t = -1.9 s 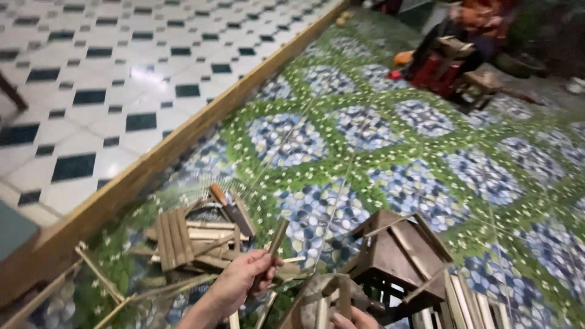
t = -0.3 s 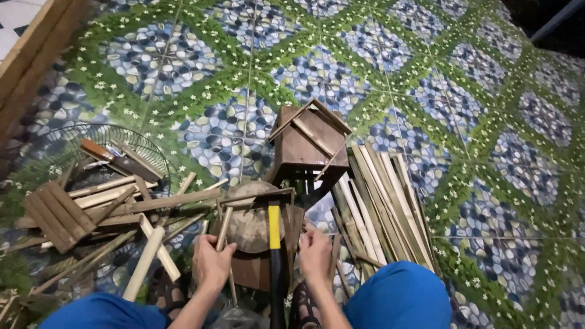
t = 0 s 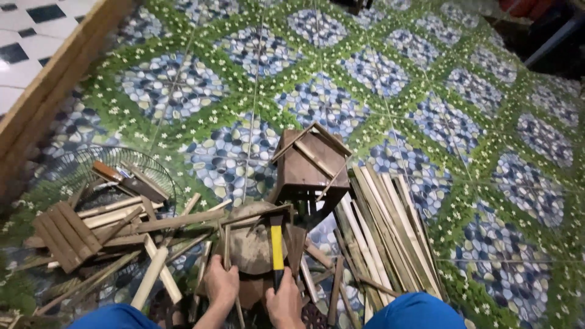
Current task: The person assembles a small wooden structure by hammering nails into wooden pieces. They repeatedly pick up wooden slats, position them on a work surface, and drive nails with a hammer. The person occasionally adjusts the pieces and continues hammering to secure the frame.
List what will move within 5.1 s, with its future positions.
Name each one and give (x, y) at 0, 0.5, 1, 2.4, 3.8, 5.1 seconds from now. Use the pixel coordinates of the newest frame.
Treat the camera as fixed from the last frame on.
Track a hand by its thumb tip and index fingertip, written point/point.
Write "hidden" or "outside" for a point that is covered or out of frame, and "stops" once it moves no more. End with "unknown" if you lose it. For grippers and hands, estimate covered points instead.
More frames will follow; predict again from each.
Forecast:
claw hammer with yellow and black handle: (277, 263) (302, 281) (316, 273) (299, 283) (298, 275) (295, 253)
short wooden slat: (227, 250) (226, 242) (247, 243) (262, 253) (266, 241) (248, 217)
left hand: (233, 268)/(226, 264) (229, 261)/(228, 256) (243, 256)/(248, 244) (254, 264)/(261, 249) (262, 248)/(261, 254) (252, 222)/(254, 216)
right hand: (273, 289)/(285, 268) (307, 304)/(308, 286) (303, 284)/(303, 267) (289, 296)/(287, 281) (291, 288)/(284, 273) (282, 252)/(296, 260)

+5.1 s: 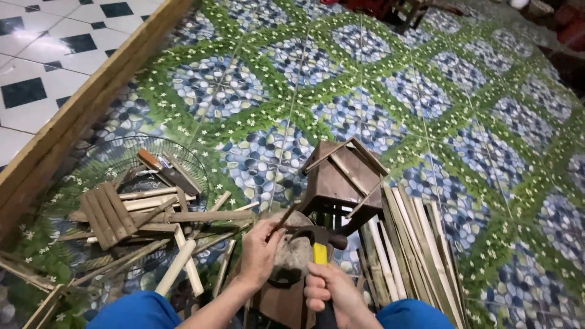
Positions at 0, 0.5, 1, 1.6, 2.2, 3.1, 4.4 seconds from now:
claw hammer with yellow and black handle: (321, 268) (317, 267) (308, 274) (308, 284) (312, 280) (314, 271) (321, 317)
short wooden slat: (279, 225) (282, 224) (266, 230) (282, 240) (260, 268) (292, 230) (295, 273)
left hand: (282, 230)/(285, 224) (284, 233)/(290, 228) (288, 226)/(295, 223) (284, 243)/(296, 238) (263, 268)/(277, 255) (272, 245)/(289, 244) (273, 285)/(268, 286)
right hand: (308, 265)/(322, 276) (308, 256)/(322, 275) (299, 279)/(306, 278) (295, 298)/(299, 291) (297, 290)/(308, 286) (297, 273)/(307, 274) outside/(311, 318)

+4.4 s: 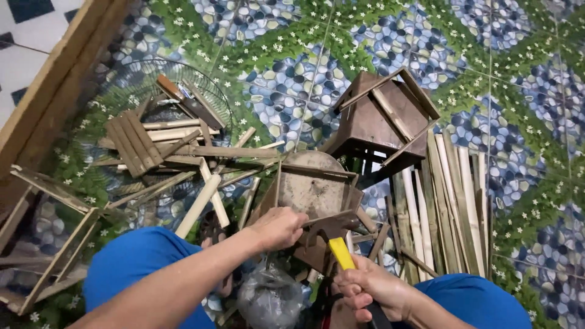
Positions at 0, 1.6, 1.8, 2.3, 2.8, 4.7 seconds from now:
claw hammer with yellow and black handle: (347, 266) (356, 246) (360, 236) (358, 223) (340, 252) hidden
short wooden slat: (322, 219) (327, 188) (322, 169) (321, 178) (314, 204) (276, 205)
left hand: (299, 229)/(293, 229) (321, 200)/(321, 202) (312, 184)/(324, 188) (313, 187)/(314, 190) (314, 188)/(318, 204) (279, 173)/(285, 199)
right hand: (334, 277)/(337, 266) (356, 236)/(346, 244) (343, 242)/(349, 238) (338, 231)/(349, 228) (325, 258)/(321, 249) unknown

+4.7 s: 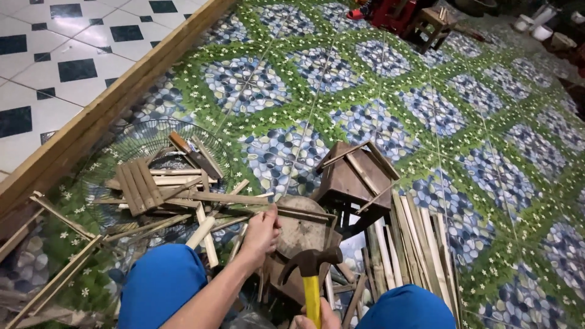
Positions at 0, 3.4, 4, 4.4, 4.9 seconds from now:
claw hammer with yellow and black handle: hidden (329, 283) (318, 269) (321, 258) (324, 244)
short wooden slat: (270, 228) (302, 224) (295, 251) (300, 257) (298, 261)
left hand: (273, 203)/(277, 224) (311, 202)/(309, 206) (301, 283)/(300, 289) (294, 283)/(290, 291) (292, 283)/(292, 296)

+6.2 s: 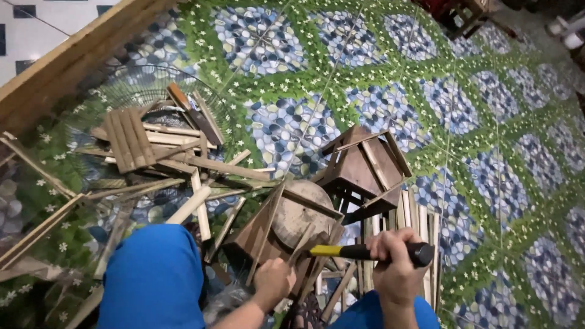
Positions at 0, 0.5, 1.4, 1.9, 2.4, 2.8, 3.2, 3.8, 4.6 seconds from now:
claw hammer with yellow and black handle: (341, 251) (377, 235) (417, 260) (438, 286) (361, 291) (382, 284) stops
short wooden slat: (299, 247) (291, 270) (305, 234) (260, 297) (267, 263) (298, 214) (311, 217) (295, 201) (346, 239)
left hand: (293, 269)/(284, 274) (288, 280)/(280, 289) (307, 260)/(307, 272) (239, 321)/(234, 324) (271, 277)/(269, 279) (305, 244)/(302, 256) (317, 248)/(311, 262) (297, 219)/(297, 235) (288, 234)/(277, 231)
right hand: (383, 236)/(393, 253) (407, 218)/(413, 234) (450, 249)/(457, 270) (480, 289)/(486, 304) (325, 280)/(323, 270) (320, 254)/(314, 253) (318, 253)/(316, 256) (302, 257)/(301, 260) (337, 245)/(339, 240)

